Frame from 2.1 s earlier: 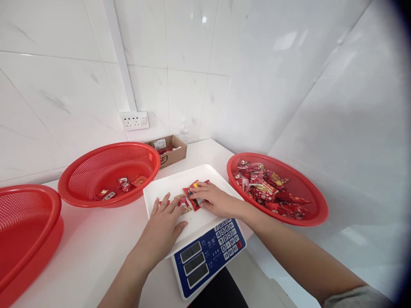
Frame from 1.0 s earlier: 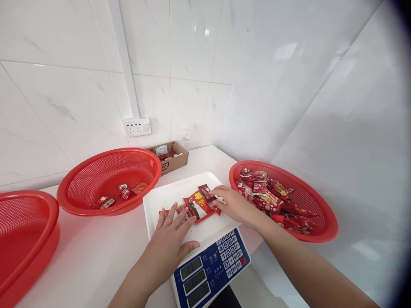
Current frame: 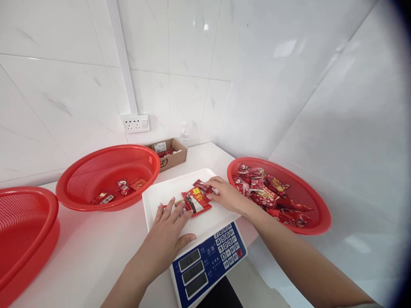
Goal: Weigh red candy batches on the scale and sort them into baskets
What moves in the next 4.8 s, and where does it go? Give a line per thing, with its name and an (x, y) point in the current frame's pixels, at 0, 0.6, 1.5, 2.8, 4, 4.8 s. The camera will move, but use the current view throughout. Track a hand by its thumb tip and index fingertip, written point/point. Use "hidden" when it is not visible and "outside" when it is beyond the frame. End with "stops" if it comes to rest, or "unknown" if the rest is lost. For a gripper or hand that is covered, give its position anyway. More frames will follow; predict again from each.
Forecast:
right hand: (210, 195)/(202, 187) (208, 198)/(199, 190) (262, 206)/(255, 201) (265, 215)/(254, 209) (259, 211)/(254, 213) (209, 217)/(203, 217)

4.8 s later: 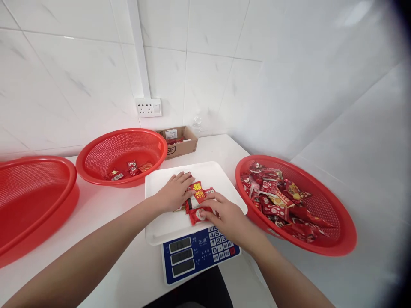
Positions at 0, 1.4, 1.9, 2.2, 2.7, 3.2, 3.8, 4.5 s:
red packet with white circle: (200, 216) (204, 212) (204, 212) (204, 212) (204, 212) (204, 212) (209, 211) (211, 209)
left hand: (195, 190)/(195, 180) (211, 212)/(205, 185) (201, 201)/(191, 180) (206, 200)/(196, 179) (207, 192)/(198, 177) (217, 203)/(209, 179) (222, 220)/(217, 189) (221, 216)/(217, 190)
right hand: (204, 210)/(198, 208) (213, 194)/(206, 187) (259, 203)/(255, 192) (261, 206)/(256, 198) stops

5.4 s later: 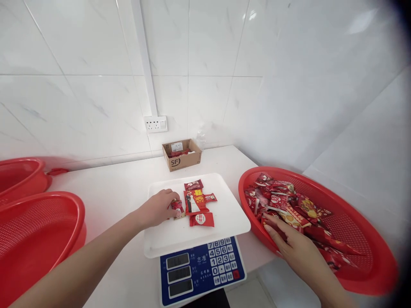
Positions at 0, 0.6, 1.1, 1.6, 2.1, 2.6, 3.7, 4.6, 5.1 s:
small red candy with white label: (175, 204) (169, 207) (164, 209) stops
left hand: (180, 211)/(180, 205) (202, 209)/(199, 187) unknown
right hand: (267, 225)/(262, 217) (267, 225)/(262, 217) (268, 226)/(263, 218) (267, 225)/(262, 217) (267, 225)/(262, 217) (267, 226)/(263, 217) (268, 226)/(263, 217) (260, 234)/(259, 218) (250, 226)/(258, 234)

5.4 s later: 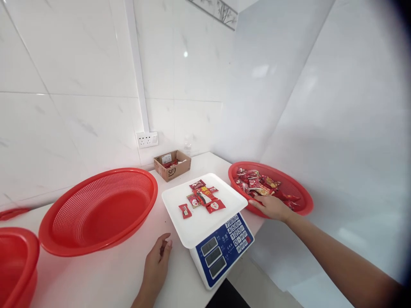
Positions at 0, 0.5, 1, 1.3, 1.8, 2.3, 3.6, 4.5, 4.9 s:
left hand: (170, 241)/(170, 236) (170, 239)/(171, 236) (160, 236)/(157, 236) (187, 214)/(185, 211) (200, 205)/(199, 199) (188, 206)/(188, 204) (195, 204)/(194, 200) (197, 201)/(195, 196) (199, 190)/(197, 193)
right hand: (249, 200)/(254, 207) (250, 195)/(253, 203) (254, 192)/(250, 192) (229, 197)/(223, 190) (217, 201)/(211, 192) (256, 195)/(248, 187) (259, 204)/(253, 198) stops

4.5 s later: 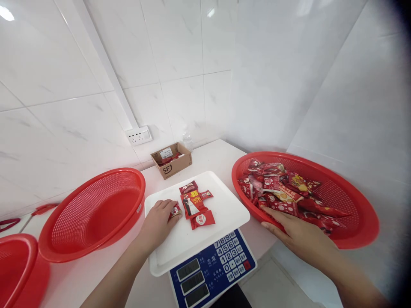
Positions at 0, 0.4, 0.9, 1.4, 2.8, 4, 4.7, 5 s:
small red and gold candy with round logo: (175, 211) (173, 206) (199, 242) (208, 273) (201, 274) (210, 203) stops
small red candy with white label: hidden hidden (162, 221) (162, 221) (162, 221) (165, 214) (180, 209) (180, 210)
left hand: (179, 212)/(180, 204) (174, 203)/(175, 205) (200, 240)/(200, 240) (206, 274)/(205, 290) (199, 267)/(195, 290) (168, 229)/(172, 218) (177, 211)/(186, 214) (175, 212)/(183, 215)
right hand: (264, 220)/(262, 207) (264, 221)/(262, 207) (252, 244)/(243, 232) (209, 271)/(221, 286) (199, 281)/(209, 294) (222, 209)/(209, 202) (218, 209)/(207, 204) (219, 210)/(208, 204)

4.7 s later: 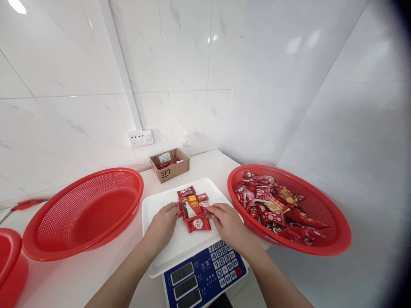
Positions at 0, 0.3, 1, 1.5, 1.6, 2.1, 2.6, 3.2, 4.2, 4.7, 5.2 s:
large red and yellow snack packet: (191, 207) (191, 207) (194, 206) (195, 208) (195, 211) (189, 219) (189, 219) (189, 219) (190, 210) (187, 207) hidden
dark red candy packet: (186, 192) (186, 192) (186, 192) (185, 192) (182, 195) (180, 201) (180, 201) (180, 201) (179, 194) (179, 192) hidden
small red and gold candy with round logo: (206, 209) (206, 209) (206, 209) (206, 209) (206, 209) (206, 211) (206, 209) (201, 203) (196, 201) hidden hidden
small red candy with white lettering: (202, 198) (202, 198) (202, 198) (202, 198) (202, 198) (204, 199) (170, 202) (172, 214) hidden hidden hidden
red packet with white circle: (199, 224) (199, 224) (199, 224) (199, 224) (199, 224) (199, 224) (199, 224) (197, 236) (190, 227) (190, 227) (192, 233)
left hand: (176, 214)/(184, 217) (174, 214)/(181, 218) (192, 209)/(190, 201) (204, 214)/(199, 197) (203, 217)/(197, 199) (202, 200)/(207, 196) (173, 201)/(177, 198) (177, 217)/(177, 206) (197, 219)/(191, 197) (193, 206)/(190, 190) (195, 216)/(191, 194)
right hand: (215, 214)/(204, 209) (216, 215)/(205, 209) (215, 214)/(205, 208) (215, 215)/(204, 209) (215, 215)/(204, 209) (212, 216)/(204, 210) (207, 228)/(203, 210) (200, 229)/(195, 211) (194, 228)/(192, 203) (183, 216)/(187, 189) (180, 232)/(178, 194)

